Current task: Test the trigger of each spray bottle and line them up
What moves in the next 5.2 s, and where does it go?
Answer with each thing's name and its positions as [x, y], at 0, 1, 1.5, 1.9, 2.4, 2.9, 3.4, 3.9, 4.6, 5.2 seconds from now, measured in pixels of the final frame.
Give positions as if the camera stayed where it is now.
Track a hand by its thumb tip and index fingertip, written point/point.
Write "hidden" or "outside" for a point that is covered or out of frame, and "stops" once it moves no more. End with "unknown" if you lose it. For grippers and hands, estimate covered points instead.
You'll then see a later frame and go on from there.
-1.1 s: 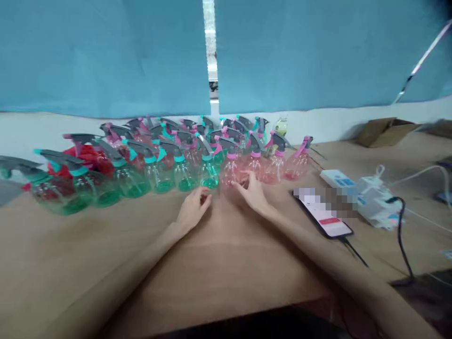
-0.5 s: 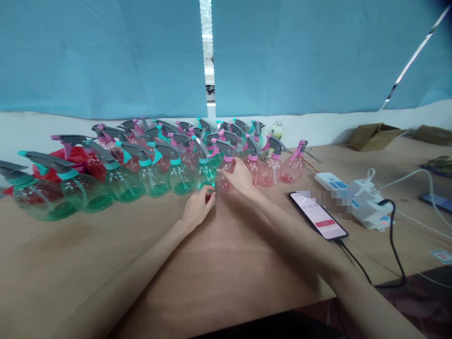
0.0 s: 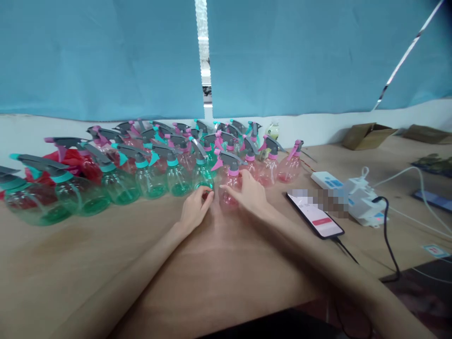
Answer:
pink spray bottle: [230, 186] [210, 217] [203, 211] [205, 213] stops
left hand: [211, 194]/[211, 193] [224, 193]/[217, 184] [210, 189]/[216, 171] [209, 194]/[220, 179] [212, 196]/[223, 179] [211, 196]/[222, 181] [211, 195]/[218, 189] [216, 193]/[220, 170] [217, 195]/[220, 171] [220, 192]/[220, 171]
right hand: [224, 185]/[236, 176] [209, 255]/[217, 205] [219, 235]/[217, 203] [230, 218]/[228, 200] stops

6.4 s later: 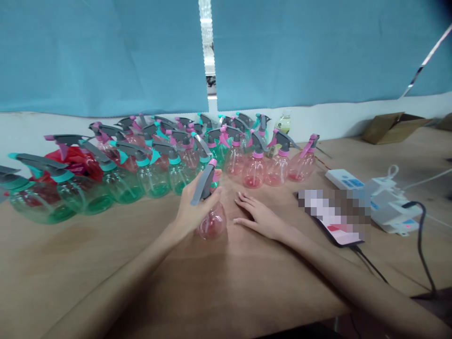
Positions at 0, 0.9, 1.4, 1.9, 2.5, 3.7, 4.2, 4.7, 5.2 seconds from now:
left hand: [221, 189]/[220, 170] [221, 189]/[219, 169] [219, 190]/[221, 173] [222, 189]/[217, 191] [217, 189]/[220, 170] [213, 193]/[224, 183] [214, 194]/[222, 185] [213, 196]/[221, 179] [215, 194]/[223, 177]

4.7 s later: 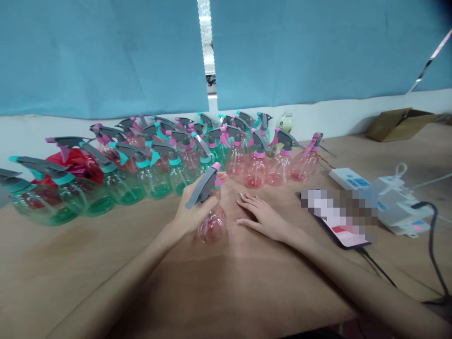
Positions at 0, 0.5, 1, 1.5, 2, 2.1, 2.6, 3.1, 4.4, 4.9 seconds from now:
pink spray bottle: [211, 218] [210, 219] [211, 219] [211, 219] [210, 228] [209, 232] [236, 238] [244, 206] [232, 173] [231, 172]
left hand: [213, 197]/[221, 180] [215, 196]/[224, 178] [215, 195]/[223, 186] [217, 195]/[220, 190] [220, 192]/[223, 175] [223, 191]/[224, 174] [251, 192]/[233, 172] [231, 221]/[220, 195] [225, 229]/[228, 230] [224, 228]/[226, 230]
right hand: [238, 223]/[236, 201] [238, 224]/[236, 201] [239, 224]/[235, 201] [238, 224]/[236, 202] [238, 224]/[236, 204] [238, 225]/[234, 205] [227, 245]/[240, 201] [242, 206]/[249, 179] [240, 177]/[244, 159] [226, 171]/[232, 154]

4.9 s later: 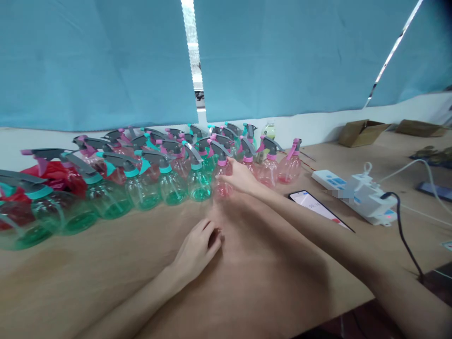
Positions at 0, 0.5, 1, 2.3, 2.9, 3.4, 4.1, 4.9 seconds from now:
pink spray bottle: [249, 166] [249, 166] [249, 166] [251, 182] [227, 230] [184, 264] [194, 230] [198, 218]
left hand: [219, 234]/[221, 236] [219, 235]/[222, 237] [219, 235]/[222, 238] [217, 234]/[220, 237] [219, 223]/[206, 196] [208, 208]/[201, 188] [210, 201]/[213, 185] [211, 203]/[216, 189]
right hand: [218, 178]/[224, 161] [214, 179]/[228, 167] [209, 173]/[229, 160] [245, 174]/[254, 169] [217, 235]/[233, 200] [185, 280]/[200, 217] [235, 215]/[236, 205] [227, 212]/[231, 199]

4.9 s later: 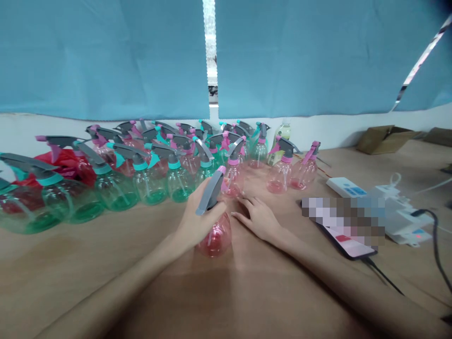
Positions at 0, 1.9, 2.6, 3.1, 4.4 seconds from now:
left hand: [220, 204]/[225, 189] [221, 206]/[223, 198] [221, 207]/[226, 201] unknown

